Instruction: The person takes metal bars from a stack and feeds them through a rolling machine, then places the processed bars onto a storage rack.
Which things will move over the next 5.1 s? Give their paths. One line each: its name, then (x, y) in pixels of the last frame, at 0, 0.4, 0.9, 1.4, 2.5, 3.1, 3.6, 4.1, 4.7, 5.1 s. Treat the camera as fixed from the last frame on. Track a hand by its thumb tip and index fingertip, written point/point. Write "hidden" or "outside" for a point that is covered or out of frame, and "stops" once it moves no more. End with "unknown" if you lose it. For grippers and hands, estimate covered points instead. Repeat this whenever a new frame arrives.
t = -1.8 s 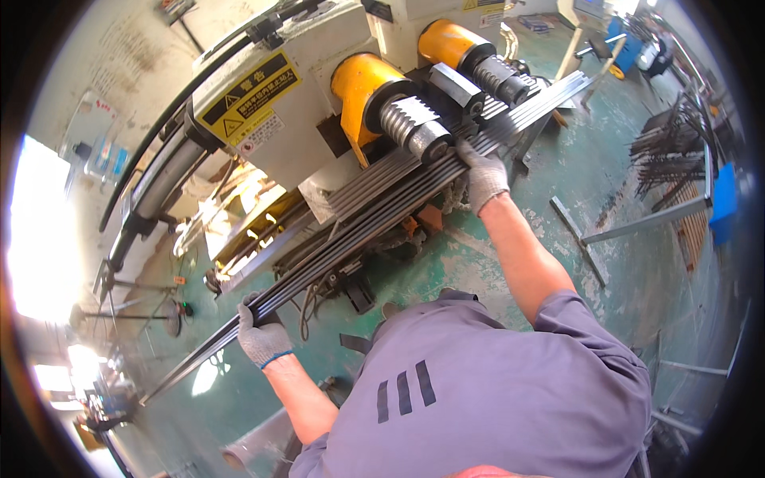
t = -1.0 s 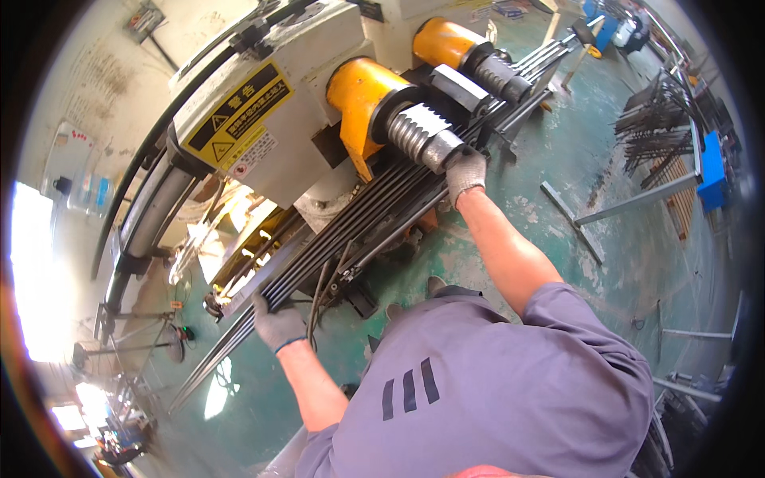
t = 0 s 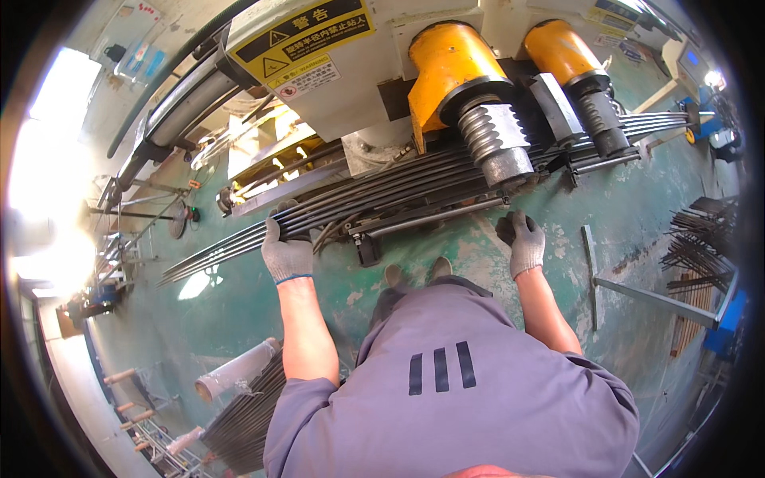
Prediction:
bundle of metal bars: (406, 185) (333, 211) (251, 241) (233, 248) (219, 259) (350, 200) (417, 170) (417, 170) (439, 168) (462, 165)
left hand: (272, 216)/(283, 204) (312, 202)/(326, 192) (172, 276)/(179, 265) (168, 275)/(174, 269) (178, 266)/(185, 258) (186, 290)/(195, 275) (350, 239)/(355, 224) (353, 234)/(357, 219) (261, 234)/(269, 209) (216, 224)/(229, 201)
right hand: (519, 211)/(510, 214) (501, 214)/(498, 218) (499, 274)/(495, 277) (514, 287)/(511, 287) (484, 297)/(483, 301) (473, 272)/(474, 277) (512, 233)/(512, 234) (507, 263)/(507, 267) (560, 161)/(559, 151) (574, 144)/(556, 137)

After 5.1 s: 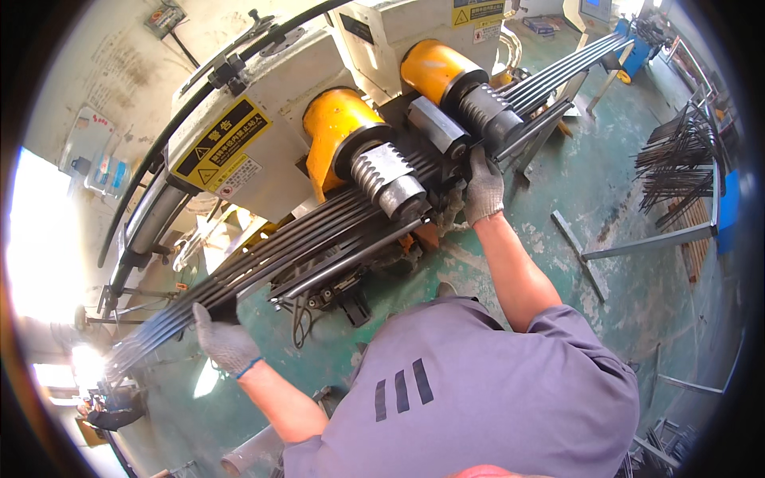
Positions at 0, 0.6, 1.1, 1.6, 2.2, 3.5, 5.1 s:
bundle of metal bars: (359, 210) (431, 160) (435, 162) (435, 166) (435, 168) (441, 170) (676, 269)
left hand: (195, 307)/(202, 288) (140, 146)/(131, 135) outside outside outside (311, 18)/(290, 4) (556, 281)/(552, 264)
right hand: (478, 146)/(462, 147) (461, 132)/(457, 124) (457, 125)/(459, 116) (456, 126)/(453, 120) (451, 128)/(453, 118) (447, 143)/(445, 137) (667, 241)/(662, 243)

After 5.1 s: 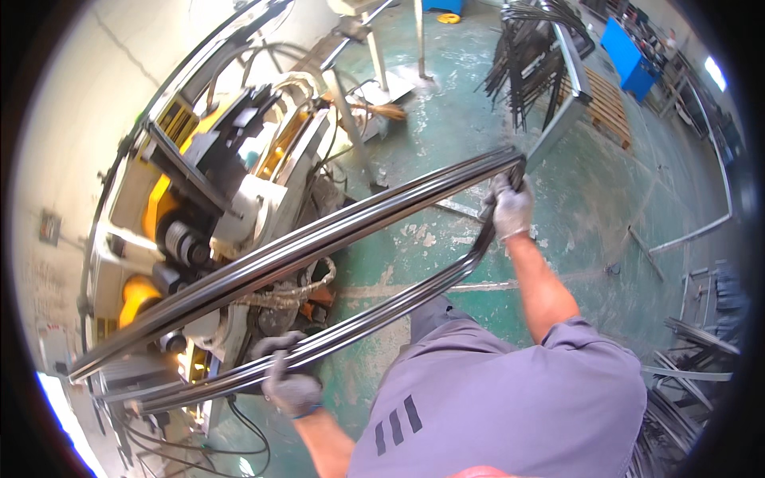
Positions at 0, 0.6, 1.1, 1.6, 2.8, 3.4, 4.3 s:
bundle of metal bars: (488, 227) (576, 100) hidden hidden hidden hidden hidden
left hand: (284, 354)/(275, 340) (478, 226)/(470, 219) (418, 322)/(412, 316) outside outside outside outside
right hand: (500, 173)/(498, 179) (581, 75)/(581, 84) (513, 202)/(516, 193) (368, 315)/(363, 305) outside outside (333, 318)/(329, 319)

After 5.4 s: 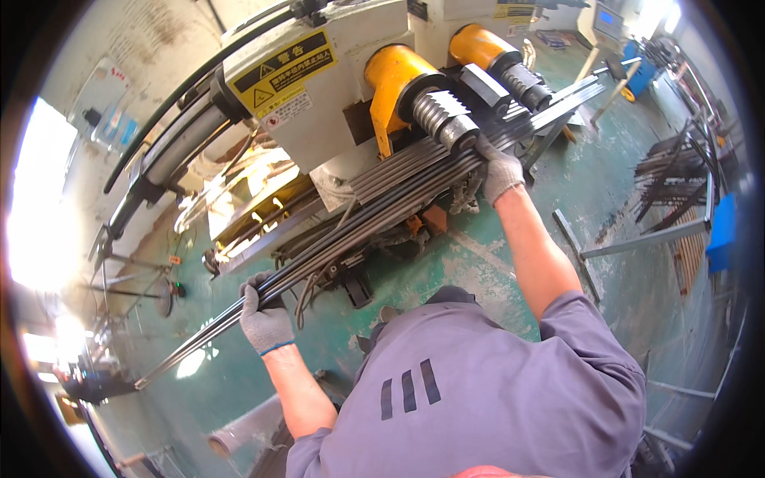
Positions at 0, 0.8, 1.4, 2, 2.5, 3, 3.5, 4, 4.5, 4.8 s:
bundle of metal bars: (400, 201) (396, 175) (394, 172) (389, 166) (357, 200) (233, 259) (223, 268) (275, 224) (390, 170) (390, 170)
left hand: (247, 288)/(248, 283) (254, 249)/(267, 236) (248, 252)/(262, 236) (256, 246)/(266, 233) (292, 224)/(300, 215) (174, 328)/(181, 315) (172, 319)/(177, 312) (169, 325)/(176, 314) (267, 303)/(275, 289) (323, 268)/(328, 256)
right hand: (481, 135)/(482, 137) (458, 158)/(457, 160) (457, 147)/(449, 142) (499, 179)/(489, 186) (467, 191)/(464, 198) (507, 274)/(506, 282) (508, 279)/(504, 287) (482, 281)/(484, 285) (498, 246)/(501, 252) (488, 217)/(488, 221)

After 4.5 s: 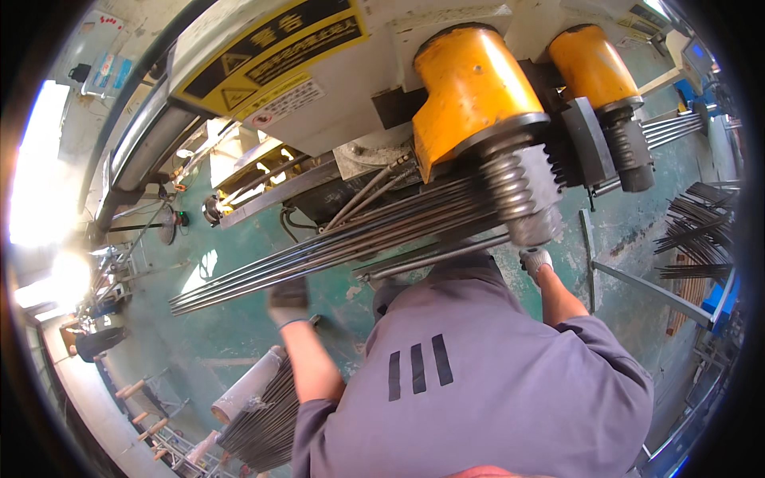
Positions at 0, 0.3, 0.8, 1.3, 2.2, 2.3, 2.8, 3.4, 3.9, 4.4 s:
bundle of metal bars: (418, 219) (418, 219) (418, 219) (416, 207) (587, 205) (588, 207) (583, 204) (589, 210) (579, 198) (582, 200)
left hand: (268, 281)/(277, 266) (329, 258)/(337, 244) (323, 258)/(332, 245) (270, 262)/(279, 241) (92, 179)/(112, 128) (115, 45)/(158, 34) unknown
right hand: (519, 251)/(520, 257) (518, 221)/(517, 224) (524, 250)/(523, 248) (581, 171)/(573, 155) (586, 141)/(573, 127) (584, 134)/(571, 118) (564, 121)/(564, 108) stops

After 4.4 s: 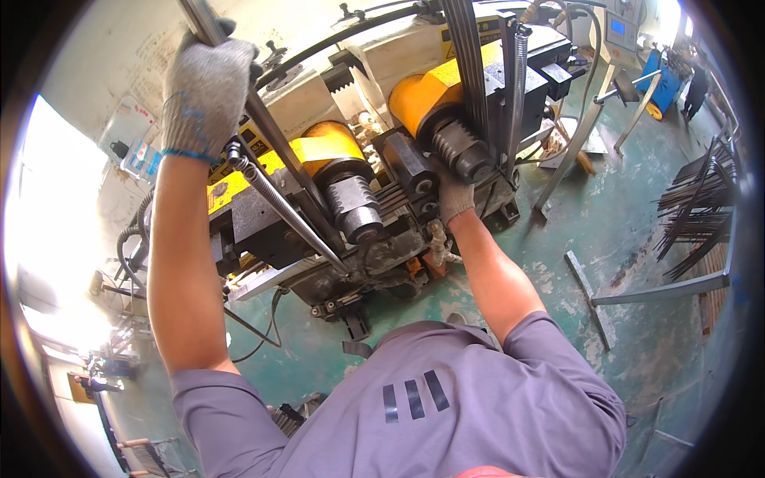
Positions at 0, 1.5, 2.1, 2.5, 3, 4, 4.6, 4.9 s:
bundle of metal bars: (390, 200) (391, 213) (550, 285) (699, 340) (722, 270) hidden hidden hidden
left hand: (246, 45)/(237, 30) (245, 101)/(246, 89) (329, 334)/(325, 296) (572, 344)/(576, 321) (645, 312)/(643, 302) outside outside outside
right hand: (432, 162)/(437, 153) (425, 178)/(430, 167) (562, 253)/(560, 251) (715, 302)/(713, 303) (735, 250)/(729, 257) (529, 314)/(528, 305) (367, 464)/(348, 451) (355, 469)/(343, 462)

